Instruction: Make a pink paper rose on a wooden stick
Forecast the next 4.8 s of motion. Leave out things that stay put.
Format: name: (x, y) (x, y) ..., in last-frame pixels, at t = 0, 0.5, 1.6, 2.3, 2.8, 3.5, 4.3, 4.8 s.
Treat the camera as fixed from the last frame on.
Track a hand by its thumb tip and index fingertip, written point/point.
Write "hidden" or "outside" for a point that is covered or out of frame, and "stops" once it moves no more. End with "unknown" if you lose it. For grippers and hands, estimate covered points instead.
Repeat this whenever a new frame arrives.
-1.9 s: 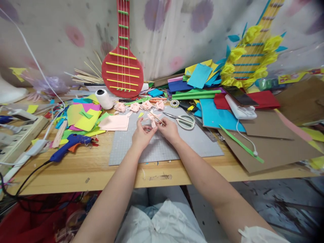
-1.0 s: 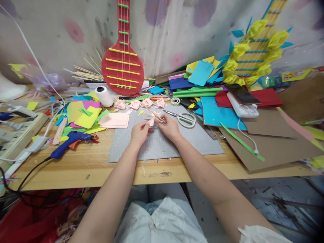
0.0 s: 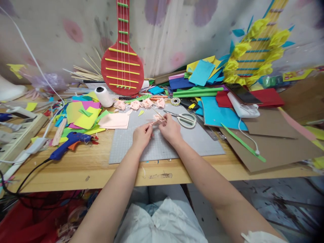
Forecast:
pink folded paper flower: (157, 119) (152, 119) (154, 121) (153, 123) stops
thin wooden stick: (159, 115) (154, 121) (157, 116) (154, 119) (152, 122) (149, 122) stops
left hand: (153, 125)/(155, 123) (150, 126)/(153, 125) (153, 125)/(152, 119) (150, 125)/(151, 119) (147, 123)/(148, 119) (147, 123)/(148, 119) (148, 124)/(149, 120) (148, 124)/(150, 117)
right hand: (162, 124)/(162, 119) (154, 125)/(152, 119) (156, 120)/(153, 124) (154, 124)/(149, 123) (152, 125)/(150, 121) (152, 126)/(149, 121) (154, 125)/(151, 120) (155, 125)/(150, 122)

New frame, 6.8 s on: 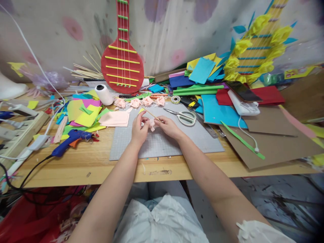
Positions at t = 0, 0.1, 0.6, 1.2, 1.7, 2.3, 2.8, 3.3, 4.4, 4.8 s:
thin wooden stick: (153, 116) (153, 116) (152, 116) (153, 117) (152, 119) (151, 120) (160, 113) (156, 114) (159, 117) (160, 112)
left hand: (148, 122)/(147, 112) (149, 122)/(147, 112) (149, 122)/(146, 113) (150, 121)/(149, 115) (149, 119)/(147, 113) (150, 120)/(144, 114) (155, 124)/(149, 121) (152, 127)/(153, 126) (145, 121)/(143, 121) (143, 116)/(140, 118)
right hand: (154, 121)/(152, 123) (154, 121)/(153, 124) (154, 121)/(153, 123) (153, 122)/(153, 125) (153, 122)/(153, 125) (152, 122)/(153, 125) (158, 117)/(158, 118) (155, 119)/(157, 119) (159, 118)/(162, 117) (165, 117)/(161, 116)

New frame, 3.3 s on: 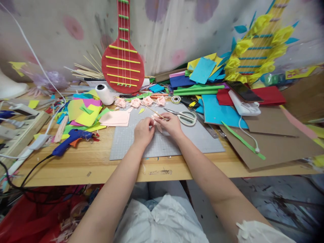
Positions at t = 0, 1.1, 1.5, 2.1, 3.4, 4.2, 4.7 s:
pink folded paper flower: (154, 119) (151, 118) (153, 118) (150, 115) (148, 122) (155, 116) (154, 115)
thin wooden stick: (157, 113) (160, 117) (160, 112) (150, 115) hidden (153, 121) hidden
left hand: (153, 127)/(153, 125) (146, 121)/(143, 121) (144, 116)/(141, 118) (145, 117)/(143, 119) (147, 118)/(146, 121) (152, 121)/(148, 118) (152, 121)/(149, 119)
right hand: (156, 119)/(157, 119) (159, 117)/(162, 117) (166, 117)/(161, 116) (153, 120)/(153, 116) (148, 127)/(156, 107) (151, 122)/(153, 116) (151, 122)/(156, 115)

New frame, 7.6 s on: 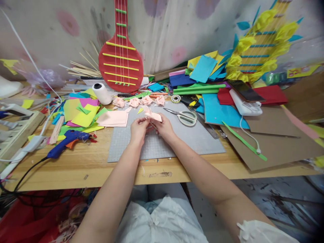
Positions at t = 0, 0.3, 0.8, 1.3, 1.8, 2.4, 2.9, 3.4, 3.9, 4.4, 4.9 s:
pink folded paper flower: (152, 117) (149, 118) (146, 115) (144, 117) (144, 115) (143, 113) (142, 113) (147, 115) (148, 115) (144, 113) (142, 113)
thin wooden stick: (153, 124) (152, 124) (151, 124) (150, 123) (150, 122) (149, 122) (149, 121) (150, 121) (154, 131) (152, 131) (148, 123)
left hand: (152, 119)/(147, 120) (149, 118)/(145, 120) (147, 118)/(143, 118) (143, 117)/(140, 118) (143, 117)/(141, 117) (141, 117)/(141, 117) (143, 117)/(142, 117) (146, 119)/(143, 118) (148, 119)/(146, 117) (144, 118)/(142, 117) (140, 118)/(137, 116)
right hand: (151, 118)/(151, 119) (149, 124)/(154, 117) (152, 124)/(157, 127) (152, 126)/(154, 127) (152, 124)/(154, 128) (153, 124)/(153, 129) (153, 123)/(153, 128) (150, 120)/(155, 117) (153, 122)/(155, 117) (149, 126)/(152, 121) (151, 126)/(151, 130)

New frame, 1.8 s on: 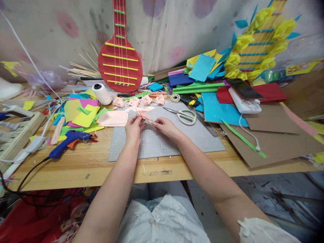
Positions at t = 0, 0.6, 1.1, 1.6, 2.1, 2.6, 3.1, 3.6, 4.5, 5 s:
thin wooden stick: (150, 122) (149, 122) (149, 121) (149, 120) (154, 130) (152, 130) (147, 122) (147, 121) (147, 123) (148, 125)
left hand: (143, 117)/(140, 116) (141, 117)/(141, 117) (143, 117)/(142, 116) (146, 119)/(143, 117) (148, 118)/(146, 117) (143, 118)/(142, 116) (139, 117)/(137, 116) (139, 116)/(137, 115) (135, 115)/(135, 116) (136, 116)/(137, 118)
right hand: (152, 124)/(154, 127) (153, 123)/(153, 128) (153, 122)/(153, 127) (150, 120)/(154, 116) (153, 121)/(155, 117) (149, 125)/(152, 121) (151, 125)/(151, 130) (152, 125)/(151, 129) (151, 127)/(153, 133) (151, 130)/(152, 135)

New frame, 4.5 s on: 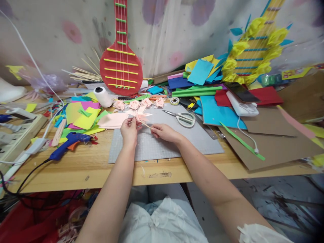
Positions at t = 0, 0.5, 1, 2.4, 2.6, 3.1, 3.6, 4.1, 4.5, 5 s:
pink folded paper flower: (140, 117) (140, 117) (142, 116) (151, 119) (151, 119) (150, 122) stops
thin wooden stick: (147, 126) (148, 128) (148, 126) (154, 123) (154, 122) (150, 122) (153, 118) stops
left hand: (135, 118)/(135, 119) (136, 118)/(137, 120) (138, 117)/(139, 120) (153, 128)/(146, 125) (151, 126)/(147, 123) (147, 123)/(144, 122) (144, 125)/(146, 123) (147, 124)/(146, 123) stops
right hand: (151, 129)/(153, 135) (151, 132)/(152, 137) (150, 130)/(151, 133) (153, 124)/(154, 123) (153, 125)/(154, 125) (151, 125)/(153, 127) (156, 125)/(157, 124) stops

